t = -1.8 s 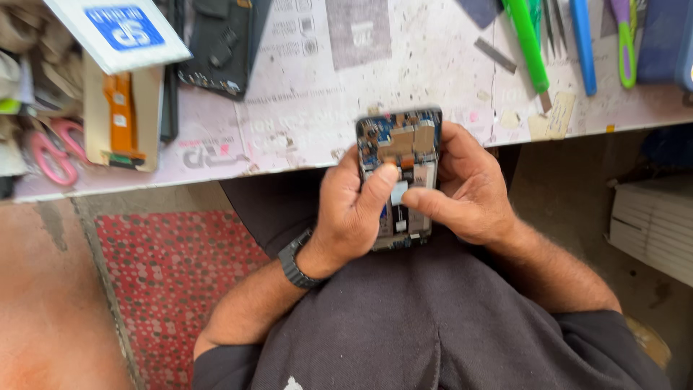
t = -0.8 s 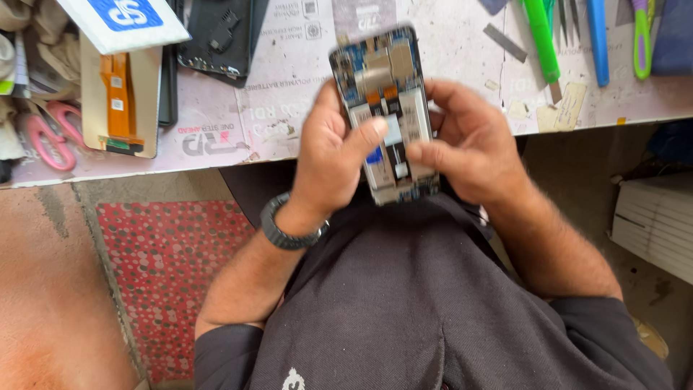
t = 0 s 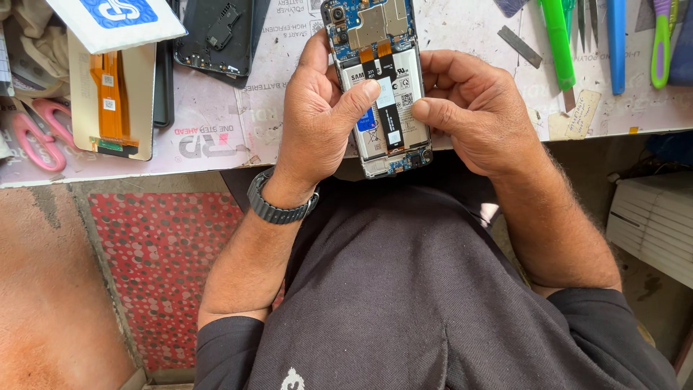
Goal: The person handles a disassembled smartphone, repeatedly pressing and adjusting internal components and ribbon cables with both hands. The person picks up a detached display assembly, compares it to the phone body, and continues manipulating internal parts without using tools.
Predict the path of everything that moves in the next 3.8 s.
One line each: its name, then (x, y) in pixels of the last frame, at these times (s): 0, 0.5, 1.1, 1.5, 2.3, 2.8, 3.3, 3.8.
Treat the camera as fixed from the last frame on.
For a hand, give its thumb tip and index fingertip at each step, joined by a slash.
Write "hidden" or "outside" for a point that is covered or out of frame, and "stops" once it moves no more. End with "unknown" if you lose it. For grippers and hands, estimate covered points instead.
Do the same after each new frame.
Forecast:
opened smartphone body with exposed battery and circuit board: (379, 85) (377, 84) (379, 85) (380, 86) (382, 80) (384, 89) (394, 91) (403, 96)
left hand: (375, 86)/(362, 29) (373, 86)/(361, 29) (374, 89)/(361, 29) (373, 91)/(361, 31) (377, 87)/(363, 29) (376, 93)/(365, 29) (381, 97)/(365, 28) (387, 106)/(369, 22)
right hand: (416, 106)/(406, 62) (420, 105)/(407, 68) (424, 109)/(409, 71) (422, 109)/(410, 71) (402, 134)/(409, 60) (403, 137)/(406, 67) (410, 139)/(413, 69) (415, 146)/(423, 52)

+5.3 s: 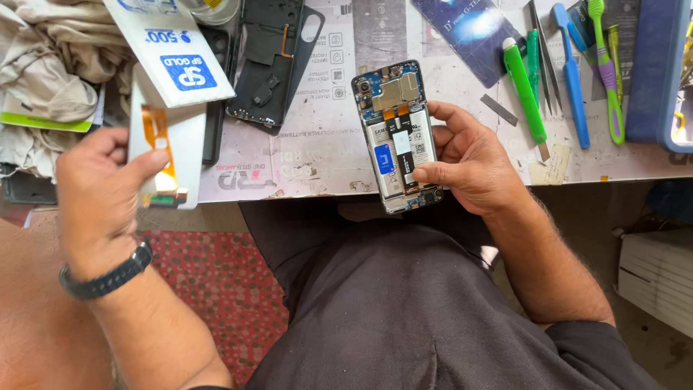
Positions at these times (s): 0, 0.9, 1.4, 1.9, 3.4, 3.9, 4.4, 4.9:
opened smartphone body with exposed battery and circuit board: (397, 136) (403, 147) (396, 147) (394, 154) stops
display panel with orange ribbon cable: (168, 135) (276, 156) (326, 155) (326, 154) (321, 151) (321, 154) (322, 154) (323, 160)
left hand: (164, 155)/(153, 140) (275, 186)/(263, 170) (324, 175)/(313, 168) (325, 172)/(316, 164) (323, 170)/(314, 165) (323, 174)/(316, 167) stops
right hand: (416, 170)/(414, 109) (423, 182)/(419, 119) (416, 184)/(412, 123) (416, 186)/(410, 128) stops

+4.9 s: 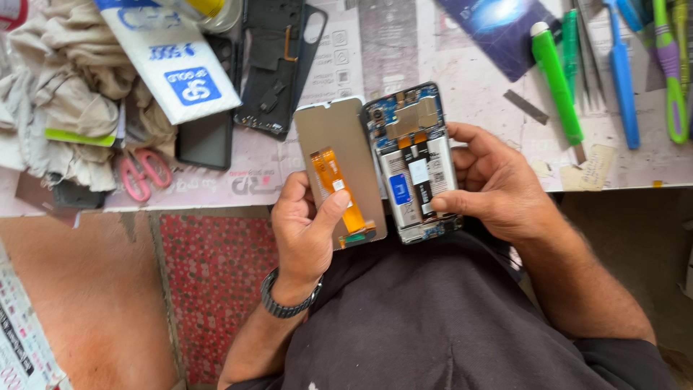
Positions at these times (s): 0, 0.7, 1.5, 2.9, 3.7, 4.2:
opened smartphone body with exposed battery and circuit board: (415, 163) (419, 158) (419, 162) (421, 195) (441, 218) (441, 223)
display panel with orange ribbon cable: (340, 173) (340, 177) (342, 178) (338, 126) stops
left hand: (341, 194)/(335, 183) (342, 200)/(334, 194) (345, 199)/(337, 191) (424, 209)/(433, 175) (453, 242)/(457, 216) (448, 238)/(448, 219)
right hand: (439, 198)/(436, 128) (439, 197)/(437, 125) (441, 201)/(437, 128) (437, 240)/(458, 157) (444, 216)/(447, 205) (445, 226)/(448, 218)

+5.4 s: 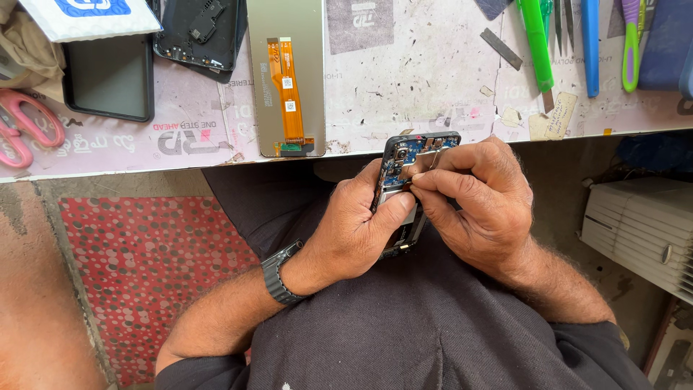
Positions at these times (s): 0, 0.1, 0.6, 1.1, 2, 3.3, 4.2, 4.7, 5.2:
left hand: (409, 196)/(415, 178) (408, 195)/(415, 181) (406, 196)/(411, 177) (399, 190)/(406, 168) (402, 194)/(408, 175) (400, 187)/(400, 165) (392, 195)/(396, 171) (394, 188)/(395, 166) (390, 184)/(389, 166)
right hand: (412, 186)/(423, 176) (412, 186)/(422, 178) (410, 187)/(422, 178) (425, 178)/(472, 141) (415, 183)/(462, 129) (421, 193)/(448, 136) (408, 196)/(411, 184) (405, 198)/(435, 168) (411, 200)/(447, 161)

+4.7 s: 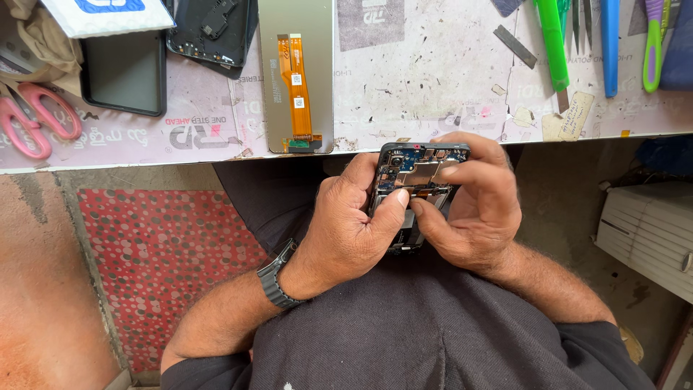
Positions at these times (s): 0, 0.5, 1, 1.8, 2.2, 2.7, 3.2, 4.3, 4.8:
opened smartphone body with exposed battery and circuit board: (415, 195) (411, 193) (411, 193) (405, 191) (400, 189) (401, 177) (400, 107) (367, 71) (406, 75)
left hand: (402, 191)/(404, 168) (399, 187)/(398, 168) (399, 187)/(398, 169) (395, 181)/(393, 168) (384, 186)/(392, 159) (382, 184)/(391, 133) (345, 96)/(403, 75) (320, 65)/(382, 41) (406, 143)/(406, 34)
right hand: (414, 201)/(445, 171) (420, 202)/(459, 164) (432, 187)/(469, 137) (429, 185)/(465, 125) (426, 196)/(458, 118) (435, 185)/(468, 90) (444, 95)/(473, 8) (342, 60)/outside (392, 90)/outside

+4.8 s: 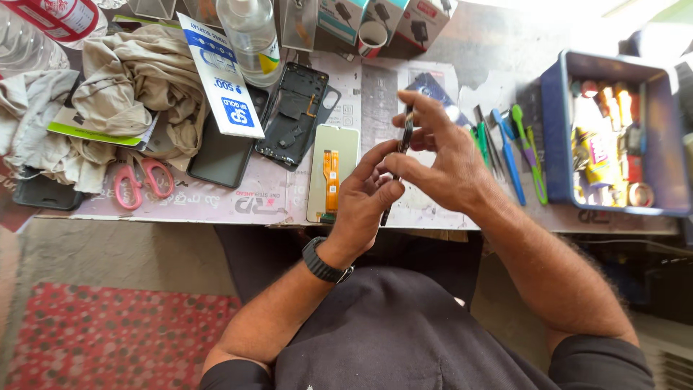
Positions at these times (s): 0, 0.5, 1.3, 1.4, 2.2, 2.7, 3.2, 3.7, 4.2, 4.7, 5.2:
opened smartphone body with exposed battery and circuit board: (398, 157) (417, 158) (408, 162) (406, 161) (406, 168) (408, 164) (399, 142) (386, 163) (372, 170) stops
left hand: (401, 187)/(396, 143) (426, 203)/(409, 152) (411, 177)/(397, 173) (400, 173)/(393, 176) (395, 205)/(415, 172) (403, 205)/(407, 186) (392, 187)/(379, 125) (381, 193)/(381, 150) (377, 208)/(376, 175) (381, 206)/(377, 167) (375, 202)/(374, 163)
right hand: (393, 163)/(406, 96) (426, 191)/(436, 110) (401, 188)/(408, 134) (399, 191)/(405, 136) (399, 204)/(411, 138) (403, 201)/(409, 143) (381, 175)/(424, 106) (430, 165)/(447, 122) (418, 218)/(409, 206) (415, 221)/(410, 211) (416, 229)/(407, 213)

